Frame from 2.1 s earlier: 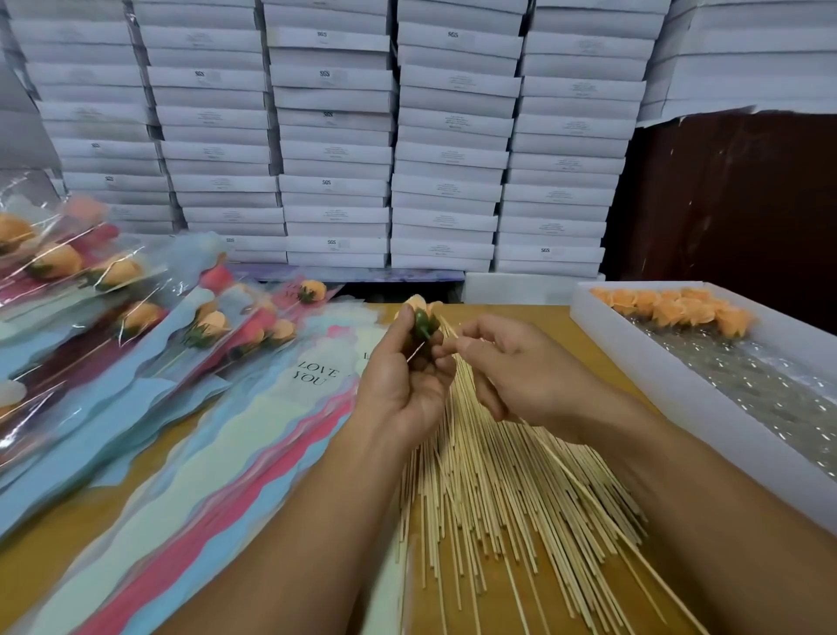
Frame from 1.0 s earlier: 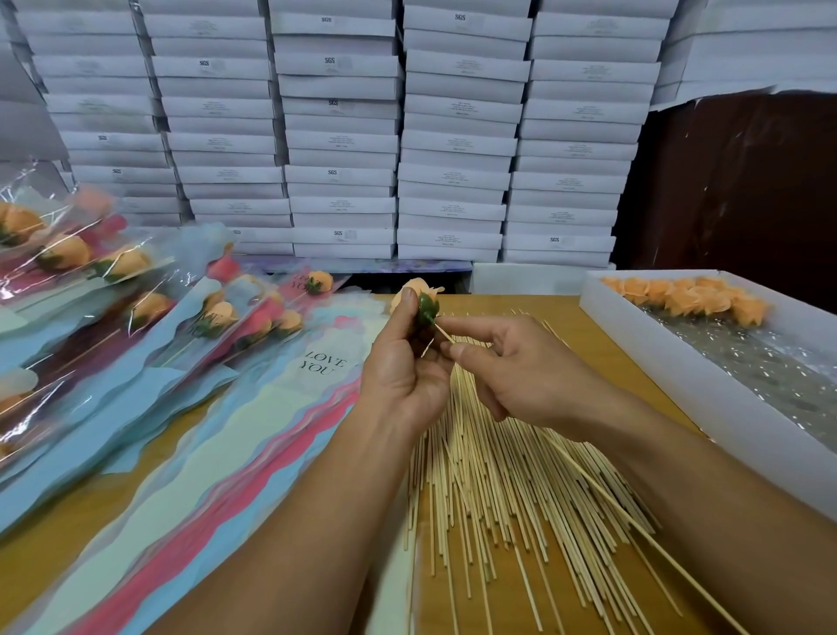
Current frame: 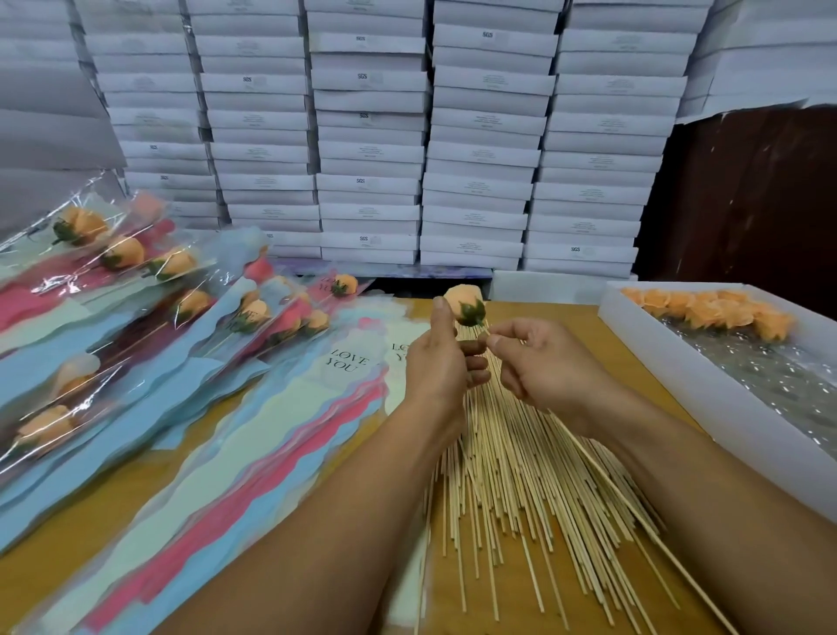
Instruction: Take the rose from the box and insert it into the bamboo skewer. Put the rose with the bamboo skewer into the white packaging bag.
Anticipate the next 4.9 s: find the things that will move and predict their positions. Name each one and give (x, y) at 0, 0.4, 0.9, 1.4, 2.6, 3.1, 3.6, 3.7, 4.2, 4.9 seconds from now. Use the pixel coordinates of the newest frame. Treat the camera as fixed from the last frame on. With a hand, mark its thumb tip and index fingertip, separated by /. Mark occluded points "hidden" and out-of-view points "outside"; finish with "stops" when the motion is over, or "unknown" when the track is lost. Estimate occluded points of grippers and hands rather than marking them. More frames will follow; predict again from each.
orange rose head: (464, 305) (465, 310) (471, 310) (469, 314) (466, 290) (465, 295) (469, 312) (469, 316) (463, 323) (510, 242)
bamboo skewer: (570, 435) (554, 433) (546, 435) (542, 430) (554, 422) (558, 426) (566, 433) (570, 432) (573, 440) (523, 361)
white LOVE YOU packaging bag: (255, 448) (255, 448) (271, 429) (271, 435) (487, 520) (477, 545) (506, 562) (515, 554) (538, 548) (418, 615)
left hand: (444, 300)/(474, 331) (468, 336)/(481, 356) (346, 344)/(344, 331) (347, 354)/(348, 351) (438, 303)/(394, 329) (443, 361)/(429, 331) (438, 366)/(441, 367) (437, 363)/(440, 366) (443, 362)/(446, 365) (468, 420)/(474, 413)
right hand: (487, 333)/(476, 341) (488, 337)/(482, 362) (492, 341)/(482, 360) (490, 346)/(480, 366) (486, 331)/(480, 347) (488, 336)/(479, 351) (493, 350)/(487, 369) (494, 354)/(490, 372) (488, 361)/(485, 380) (516, 280)/(503, 278)

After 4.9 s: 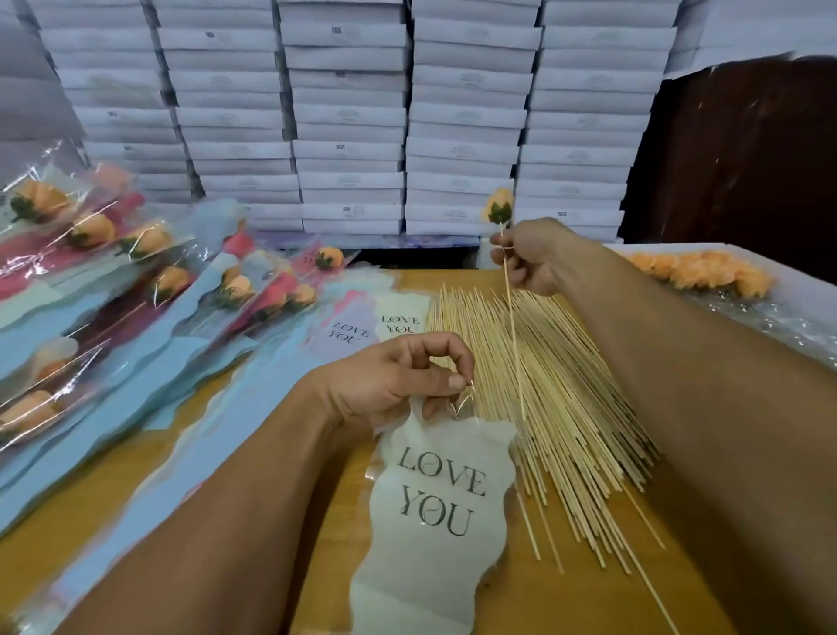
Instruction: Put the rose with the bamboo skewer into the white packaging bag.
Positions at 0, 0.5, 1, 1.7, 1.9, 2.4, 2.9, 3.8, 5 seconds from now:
orange rose head: (498, 207) (509, 199) (481, 250) (474, 272) (472, 283) (468, 316) (455, 345) (393, 322) (455, 235)
bamboo skewer: (513, 327) (487, 307) (460, 404) (453, 408) (456, 423) (449, 442) (464, 465) (431, 396) hidden
white LOVE YOU packaging bag: (421, 570) (431, 575) (460, 549) (458, 550) (461, 553) (449, 533) (469, 524) (481, 482) (356, 392)
left hand: (462, 386)/(468, 378) (466, 382)/(472, 375) (465, 359)/(466, 349) (451, 342)/(453, 334) (456, 350)/(459, 343) (454, 335)/(453, 327) (451, 323)/(450, 319) (366, 274)/(366, 270) (365, 349)/(353, 307)
right hand: (505, 246)/(492, 244) (504, 243)/(494, 239) (467, 299)/(465, 302) (480, 272)/(462, 293) (483, 279)/(467, 291) (471, 297)/(456, 313) (472, 280)/(455, 325) (456, 413)/(484, 421) (436, 318)/(431, 348)

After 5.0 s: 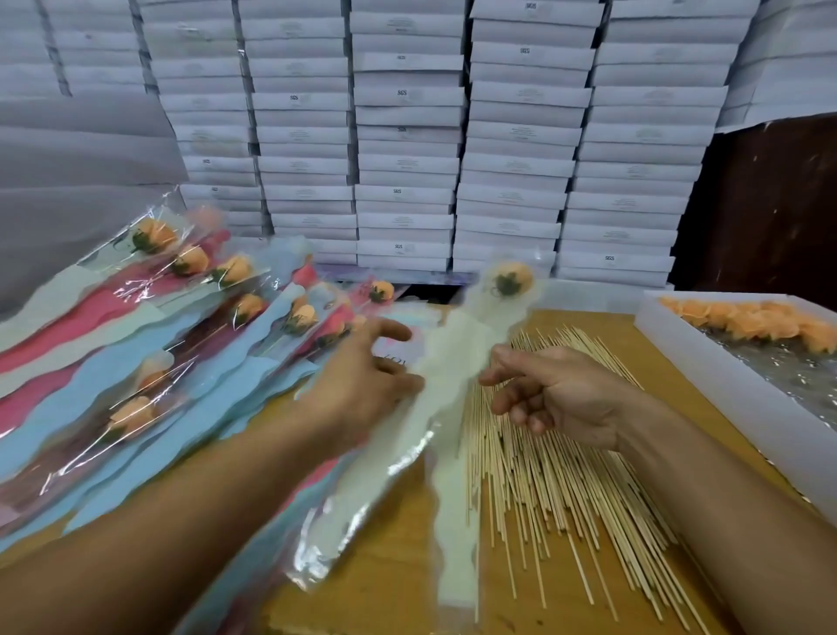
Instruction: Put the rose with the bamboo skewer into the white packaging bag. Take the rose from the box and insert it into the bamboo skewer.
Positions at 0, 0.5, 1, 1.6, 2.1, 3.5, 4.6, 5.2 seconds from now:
orange rose head: (511, 279) (255, 159) hidden hidden (170, 211) stops
white LOVE YOU packaging bag: (412, 419) (157, 285) hidden hidden (115, 269) (115, 269) hidden hidden
left hand: (422, 379)/(413, 339) (148, 271)/(168, 269) unknown
right hand: (491, 354)/(482, 382) (487, 384)/(480, 399) unknown

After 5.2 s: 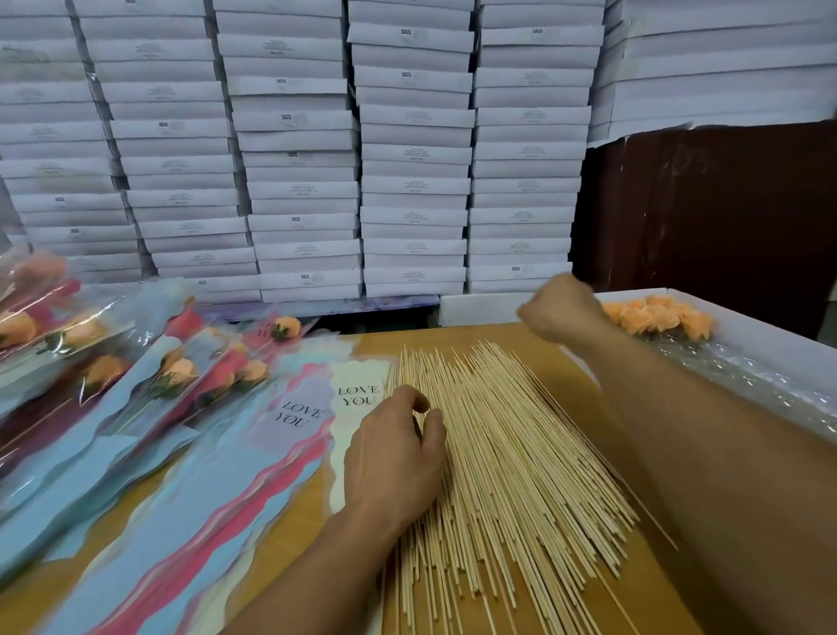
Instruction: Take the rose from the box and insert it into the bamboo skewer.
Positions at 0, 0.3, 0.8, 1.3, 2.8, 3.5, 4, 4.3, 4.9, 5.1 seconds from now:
orange rose head: hidden hidden hidden (618, 314) (430, 395) (403, 384) (380, 349) (371, 341) stops
bamboo skewer: hidden hidden hidden hidden hidden (517, 477) (517, 476) (492, 516) (487, 497) (487, 496)
left hand: (435, 401)/(431, 401) (446, 399)/(440, 399) (456, 404)/(449, 408) (452, 404)/(448, 418) (445, 394)/(416, 362) (396, 373)/(409, 364) (370, 348)/(380, 347) (366, 342)/(372, 337) (373, 343)/(370, 333) (372, 344)/(369, 333)
right hand: (528, 312)/(535, 317) (610, 310)/(614, 292) (592, 326)/(598, 320) (609, 320)/(619, 321) (475, 391)/(494, 416) (472, 410)/(486, 420) (439, 365)/(416, 372) (396, 394)/(359, 368) (400, 390)/(372, 362) (399, 389)/(367, 357)

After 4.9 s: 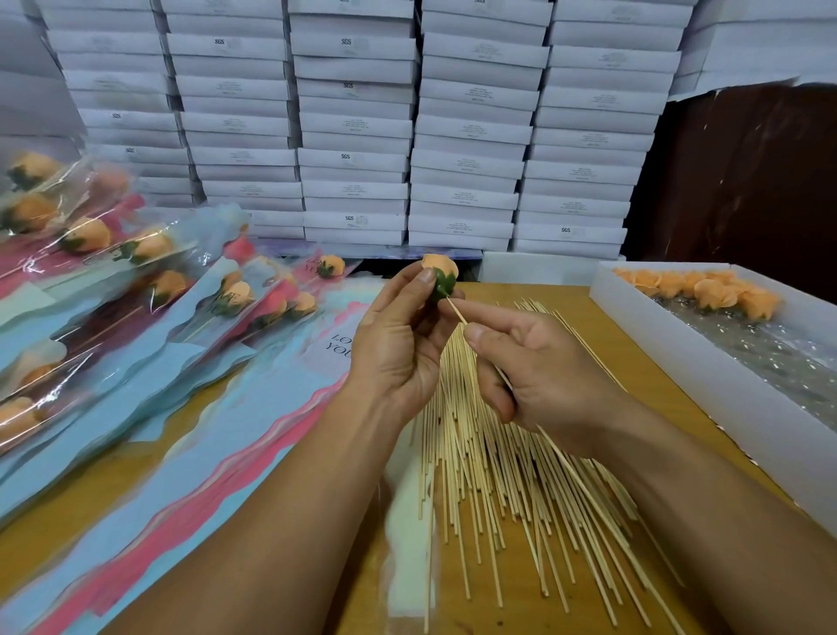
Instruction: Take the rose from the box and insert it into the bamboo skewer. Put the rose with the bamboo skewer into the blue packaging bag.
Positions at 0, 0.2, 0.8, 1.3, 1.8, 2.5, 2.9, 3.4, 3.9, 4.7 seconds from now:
orange rose head: (439, 274) (439, 273) (449, 282) (445, 300) (499, 295) (490, 302) (493, 294) (532, 275) (517, 279) (541, 273)
bamboo skewer: (544, 435) (545, 433) (549, 434) (557, 439) (577, 433) (573, 435) (565, 439) (569, 434) (575, 436) (602, 427)
blue LOVE YOU packaging bag: (235, 441) (235, 441) (235, 441) (235, 441) (235, 441) (247, 427) (268, 476) (416, 526) (436, 490) (459, 547)
left hand: (440, 279)/(436, 269) (439, 280)/(435, 269) (454, 288)/(448, 270) (447, 298)/(438, 282) (357, 314)/(361, 333) (342, 348)/(347, 339) (364, 331)/(361, 327) (514, 392)/(473, 329) (462, 333)/(439, 305) (462, 392)/(457, 343)
right hand: (467, 326)/(438, 296) (466, 324)/(436, 291) (472, 327)/(439, 322) (475, 333)/(444, 334) (522, 322)/(495, 326) (513, 330)/(487, 338) (513, 337)/(495, 342) (489, 337)/(522, 323) (477, 351)/(514, 335) (553, 313)/(545, 320)

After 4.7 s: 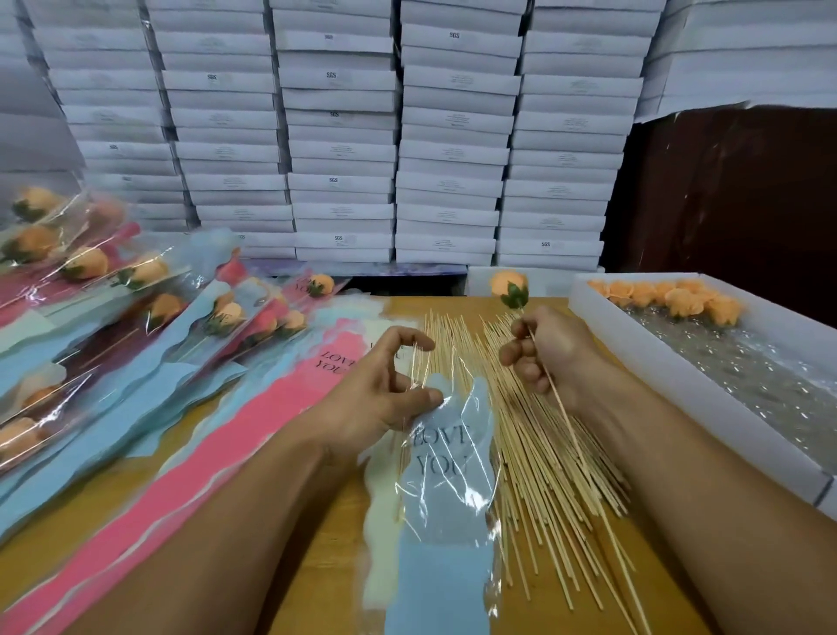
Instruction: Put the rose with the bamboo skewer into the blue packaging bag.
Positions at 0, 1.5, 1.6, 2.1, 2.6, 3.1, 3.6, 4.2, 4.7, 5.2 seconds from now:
orange rose head: (510, 288) (558, 199) (561, 197) (559, 195) (500, 225) (456, 258) (525, 193) (547, 191) (534, 210) (426, 284)
bamboo skewer: (570, 429) (500, 313) (500, 313) (503, 312) (473, 341) (457, 404) (474, 307) (484, 306) (485, 322) (433, 406)
blue LOVE YOU packaging bag: (442, 550) (382, 562) (383, 563) (373, 551) (397, 533) (411, 527) (415, 563) (370, 575) (359, 575) (397, 507)
left hand: (438, 400)/(433, 355) (448, 443)/(448, 360) (449, 442)/(447, 360) (448, 433)/(443, 353) (449, 409)/(430, 334) (448, 404)/(437, 354) (450, 439)/(426, 402) (416, 413)/(437, 414) (421, 398)/(442, 400) (401, 350)/(414, 355)
right hand: (523, 325)/(515, 331) (540, 241)/(524, 238) (544, 241)/(527, 238) (545, 239)/(528, 234) (484, 262)/(474, 271) (446, 293)/(441, 306) (506, 226)/(500, 236) (525, 230)/(518, 232) (513, 249)/(507, 254) (426, 320)/(400, 335)

